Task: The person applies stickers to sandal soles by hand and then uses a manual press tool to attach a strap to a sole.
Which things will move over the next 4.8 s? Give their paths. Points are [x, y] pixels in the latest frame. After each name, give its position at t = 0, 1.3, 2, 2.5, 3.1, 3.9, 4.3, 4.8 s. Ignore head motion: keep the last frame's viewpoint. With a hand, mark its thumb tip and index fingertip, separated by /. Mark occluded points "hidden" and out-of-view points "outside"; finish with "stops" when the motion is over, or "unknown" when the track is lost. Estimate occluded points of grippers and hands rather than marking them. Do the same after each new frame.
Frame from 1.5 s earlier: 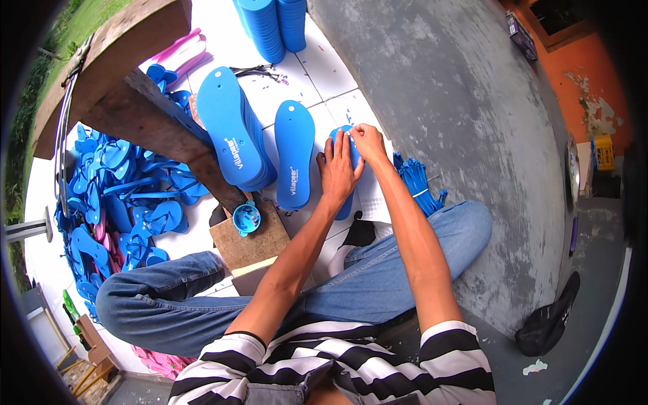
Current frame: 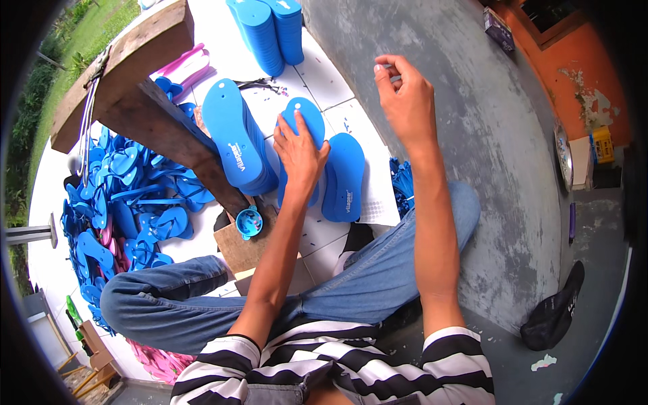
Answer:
blue sandal sole: [346, 177] [346, 177] [346, 177] [346, 177] [346, 177] [296, 154] stops
left hand: [324, 144]/[293, 112] [333, 150]/[316, 122] [364, 175]/[340, 148] [366, 173]/[341, 144] [367, 174]/[346, 140] [318, 143]/[292, 113] [314, 144]/[287, 117] [310, 143]/[288, 115]
right hand: [379, 67]/[379, 63] [348, 132]/[346, 124] [348, 140]/[351, 132] [349, 139]/[350, 132] [348, 117]/[355, 106] [365, 86]/[368, 76] [347, 103]/[348, 98] [339, 124]/[341, 116]

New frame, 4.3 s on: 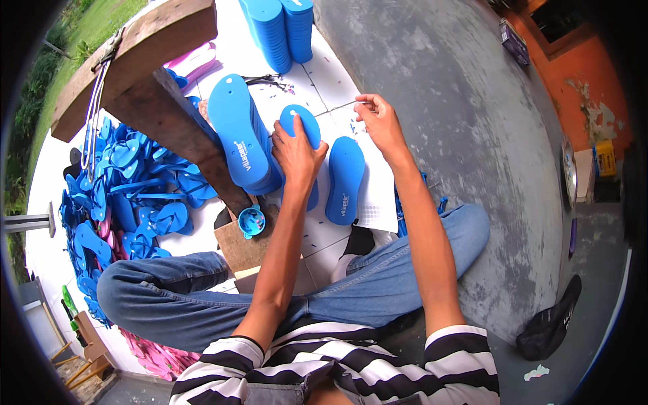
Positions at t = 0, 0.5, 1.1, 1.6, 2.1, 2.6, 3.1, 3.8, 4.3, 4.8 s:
blue sandal sole: [345, 180] [345, 180] [345, 180] [345, 180] [345, 180] [354, 177] [298, 155] stops
left hand: [320, 145]/[294, 116] [316, 144]/[295, 114] [358, 173]/[340, 152] [362, 176]/[343, 149] [366, 177]/[344, 144] [375, 172]/[354, 137] [321, 145]/[294, 110] [324, 139]/[303, 110] [361, 174]/[345, 152] [362, 177]/[345, 149]
right hand: [356, 105]/[357, 100] [346, 125]/[348, 118] [352, 143]/[349, 126] [350, 143]/[346, 124] [349, 132]/[347, 116] [364, 103]/[363, 81] [380, 95]/[379, 75] [350, 123]/[350, 110] [356, 137]/[360, 116] [355, 140]/[363, 119]

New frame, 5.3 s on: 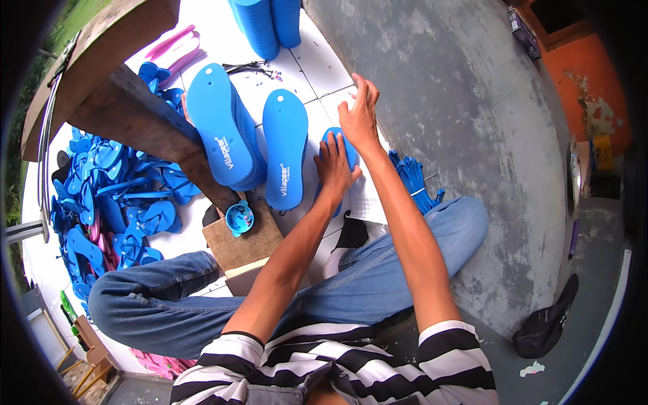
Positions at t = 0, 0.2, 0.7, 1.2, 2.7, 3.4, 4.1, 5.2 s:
blue sandal sole: [334, 171] [329, 172] [305, 139] [280, 149] [272, 158] stops
white sticker sheet: [367, 193] [367, 193] [367, 193] [367, 193] [357, 134] [365, 50] [306, 117] [303, 120]
left hand: [357, 169]/[339, 137] [347, 167]/[328, 136] [331, 127]/[308, 88] [304, 131]/[278, 101] [331, 135]/[326, 104] [305, 111]/[268, 96] [301, 112]/[295, 99] [306, 109]/[297, 102]
right hand: [346, 102]/[355, 74] [345, 76]/[362, 41] [409, 61]/[429, 33] [365, 114]/[373, 106] [339, 88]/[353, 67] [395, 69]/[392, 55] [325, 116]/[329, 104] [323, 118]/[328, 94]

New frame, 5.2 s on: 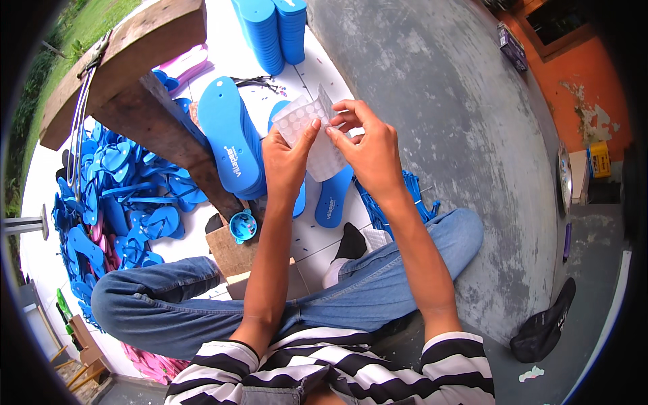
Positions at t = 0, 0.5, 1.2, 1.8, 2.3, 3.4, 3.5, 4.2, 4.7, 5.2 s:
white sticker sheet: [315, 132] [314, 130] [314, 128] [310, 126] [300, 120] [362, 118] [367, 119] [365, 151] stops
left hand: [317, 122]/[308, 115] [305, 118]/[299, 115] [322, 125]/[308, 113] [315, 121]/[302, 115] [311, 119]/[303, 111] [365, 133]/[344, 122] [372, 137]/[350, 128] [346, 195]/[333, 163] [343, 191]/[325, 169] [343, 187]/[323, 164]
right hand: [332, 131]/[338, 110] [333, 129]/[338, 99] [333, 132]/[335, 90] [328, 134]/[323, 95] [327, 132]/[328, 83] [385, 100]/[400, 59] [386, 98]/[402, 59] [338, 133]/[339, 135] [332, 161]/[332, 165] [329, 160]/[329, 164]

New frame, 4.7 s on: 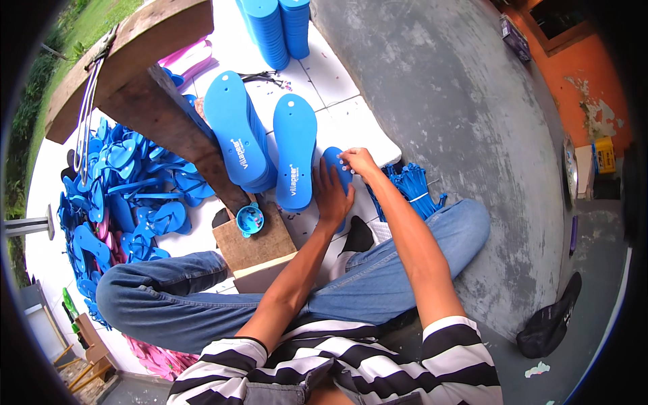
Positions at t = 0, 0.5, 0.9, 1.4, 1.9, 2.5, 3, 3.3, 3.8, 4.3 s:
blue sandal sole: [336, 189] [336, 189] [336, 189] [338, 187] [348, 161] [298, 147] stops
left hand: [349, 185]/[331, 163] [350, 181]/[329, 157] [350, 181]/[333, 156] [354, 180]/[332, 153] [369, 158]/[347, 117] [317, 138]/[291, 102] [315, 141]/[288, 104] [357, 141]/[346, 118] [345, 175]/[332, 157] [348, 180]/[331, 156]
right hand: [337, 155]/[338, 158] [335, 154]/[335, 158] [336, 153]/[337, 156] [349, 92]/[353, 85] [410, 57]/[410, 52] [404, 63]/[405, 58] [372, 83]/[374, 74] [361, 93]/[362, 85] [339, 147]/[341, 139] [335, 156]/[337, 148]

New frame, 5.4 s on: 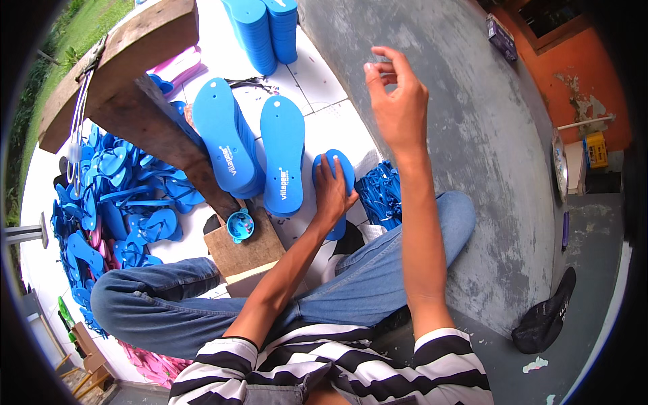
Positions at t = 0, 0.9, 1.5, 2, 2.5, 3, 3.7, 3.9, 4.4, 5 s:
blue sandal sole: [334, 193] [284, 154] [284, 153] [282, 154] [282, 154] [282, 154] [282, 154] [282, 154] [282, 154] hidden
blue sandal sole: hidden [327, 195] [327, 195] [327, 195] [327, 195] [327, 195] [327, 195] [326, 193] [307, 145] [279, 152]
left hand: [352, 190]/[333, 158] [306, 141]/[291, 108] [306, 140]/[291, 108] [341, 145]/[331, 120] [338, 186]/[325, 167] [341, 187]/[323, 163] [347, 187]/[327, 157] [348, 186]/[324, 157] [343, 143]/[316, 93] [306, 139]/[278, 103]
right hand: [368, 67]/[375, 53] [372, 71]/[376, 56] [348, 87]/[350, 71] [338, 104]/[340, 92] [331, 153]/[332, 140] [328, 162]/[329, 148] [334, 142]/[335, 131] [340, 115]/[342, 105] [426, 71]/[429, 61] [386, 80]/[391, 69]

